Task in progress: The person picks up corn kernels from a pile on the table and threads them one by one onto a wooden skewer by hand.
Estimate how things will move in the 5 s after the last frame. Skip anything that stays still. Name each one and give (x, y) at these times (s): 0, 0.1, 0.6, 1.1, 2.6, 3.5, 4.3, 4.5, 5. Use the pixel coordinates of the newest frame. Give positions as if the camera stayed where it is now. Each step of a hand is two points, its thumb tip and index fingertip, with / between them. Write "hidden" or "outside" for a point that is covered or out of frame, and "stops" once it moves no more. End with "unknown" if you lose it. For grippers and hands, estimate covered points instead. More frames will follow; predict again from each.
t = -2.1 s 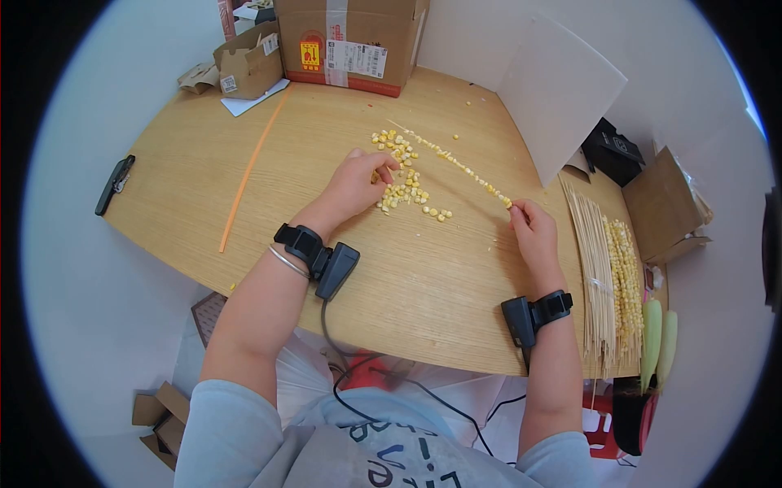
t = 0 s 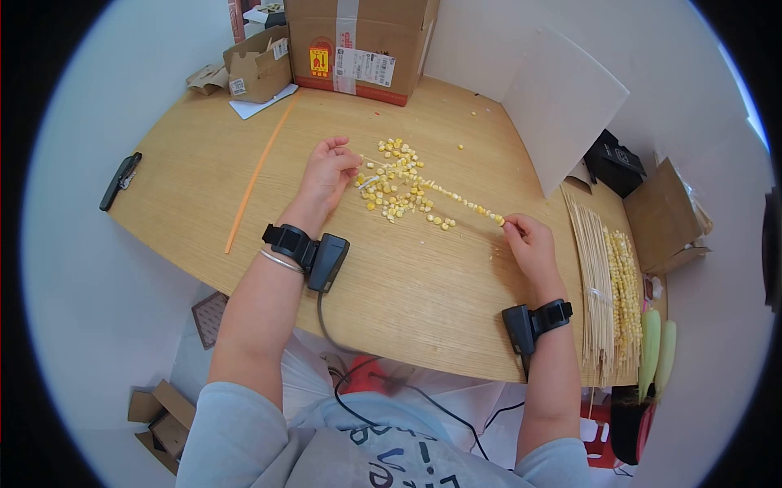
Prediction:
wooden skewer threaded with corn kernels: (437, 188) (436, 188) (432, 188) (471, 174) (485, 166) (497, 199) (494, 200) (490, 194) (499, 197)
pile of corn kernels: (396, 181) (396, 181) (396, 181) (396, 181) (396, 181) (396, 181) (401, 192) (409, 193) (408, 192)
left hand: (357, 156)/(346, 139) (357, 155)/(345, 137) (360, 157)/(349, 138) (379, 176)/(385, 160) (399, 194)/(402, 185) (366, 153)/(367, 150) (411, 144)/(401, 137) (417, 147)/(418, 149) (404, 139)/(407, 136)
right hand: (507, 225)/(505, 223) (507, 226)/(505, 225) (502, 228)/(499, 228) (523, 219)/(521, 219) (526, 218)/(520, 216) (536, 255)/(532, 252) stops

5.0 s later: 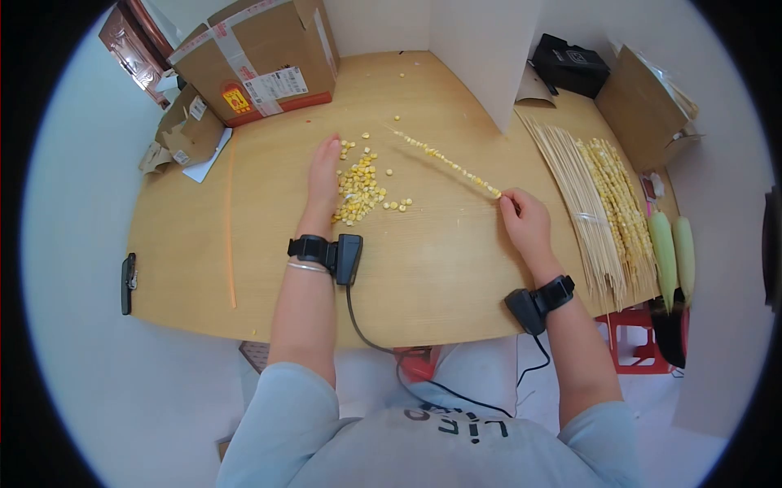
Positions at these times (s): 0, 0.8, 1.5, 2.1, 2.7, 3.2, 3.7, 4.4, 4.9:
wooden skewer threaded with corn kernels: (445, 159) (437, 166) (438, 182) (442, 196) (447, 217) (454, 201) (433, 189) (420, 208) (421, 206)
left hand: (333, 143)/(338, 135) (338, 146)/(341, 137) (318, 189)/(319, 183) (383, 205)/(384, 195) (374, 186)/(368, 186) (353, 176)/(349, 168) (355, 176)/(355, 169) stops
right hand: (504, 198)/(503, 197) (503, 200)/(500, 201) (506, 209)/(501, 209) (513, 235)/(510, 237) (520, 252)/(520, 254) (528, 246)/(525, 251) (505, 231)/(501, 235) (499, 236)/(496, 238) (499, 235)/(498, 237)

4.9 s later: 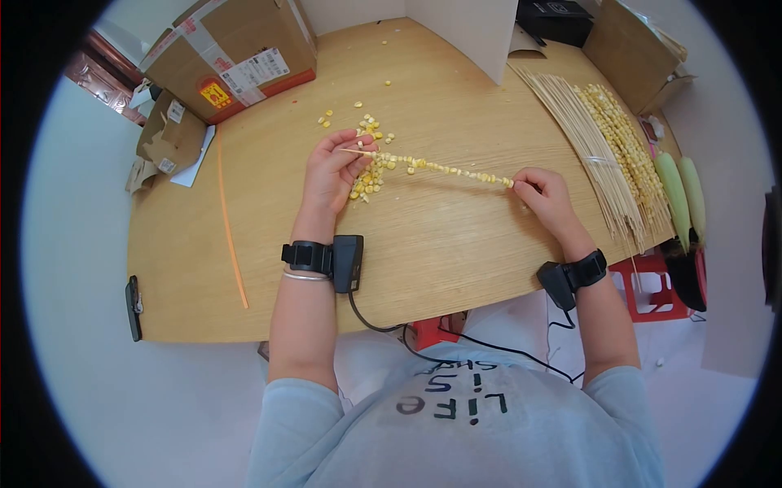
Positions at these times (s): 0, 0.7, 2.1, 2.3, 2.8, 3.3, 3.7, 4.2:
wooden skewer threaded with corn kernels: (430, 165) (428, 167) (428, 189) (434, 177) (434, 165) (415, 169) stops
corn kernel: hidden hidden hidden (370, 180) (331, 169) (321, 172) stops
left hand: (355, 146)/(355, 132) (354, 142)/(356, 133) (364, 182)/(362, 173) (364, 183)/(363, 176) (324, 175)/(326, 163) (313, 178)/(313, 170) (318, 180)/(315, 172) (317, 180)/(310, 177)
right hand: (515, 186)/(515, 188) (515, 192)/(512, 194) (514, 211)/(509, 215) (515, 207)/(511, 215) (517, 194)/(513, 202) (504, 180)/(500, 188) stops

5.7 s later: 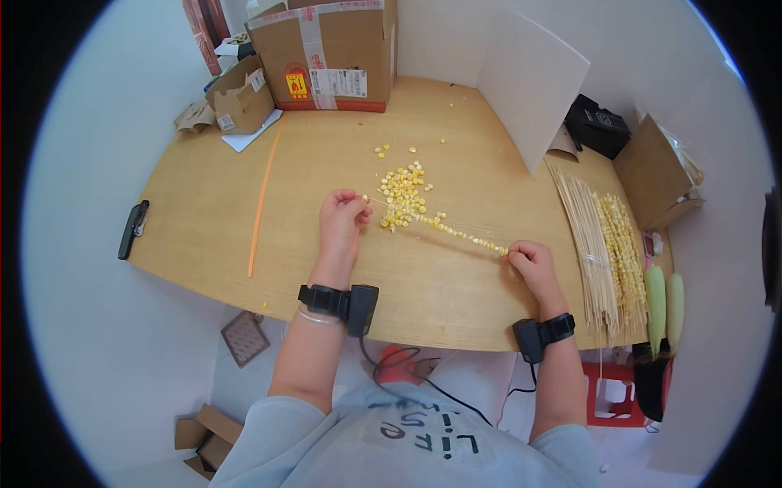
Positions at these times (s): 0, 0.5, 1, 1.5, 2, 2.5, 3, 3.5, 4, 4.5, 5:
wooden skewer threaded with corn kernels: (440, 226) (459, 195) (466, 191) (465, 191) (464, 192) (463, 195) (465, 196) (457, 202) (455, 208) stops
left hand: (363, 198)/(353, 192) (381, 205)/(376, 193) (383, 215)/(382, 196) (345, 201)/(342, 193) (345, 218)/(348, 209) (409, 214)/(408, 205) (408, 199)/(408, 195) (381, 169)/(383, 160) (379, 170)/(377, 164) (377, 171)/(371, 167) (377, 171)/(371, 168)
right hand: (511, 254)/(507, 261) (520, 242)/(514, 246) (523, 242)/(518, 246) (522, 242)/(517, 245) (521, 243)/(516, 247) (521, 243)/(515, 247) (520, 243)/(515, 246) (520, 245)/(516, 249) stops

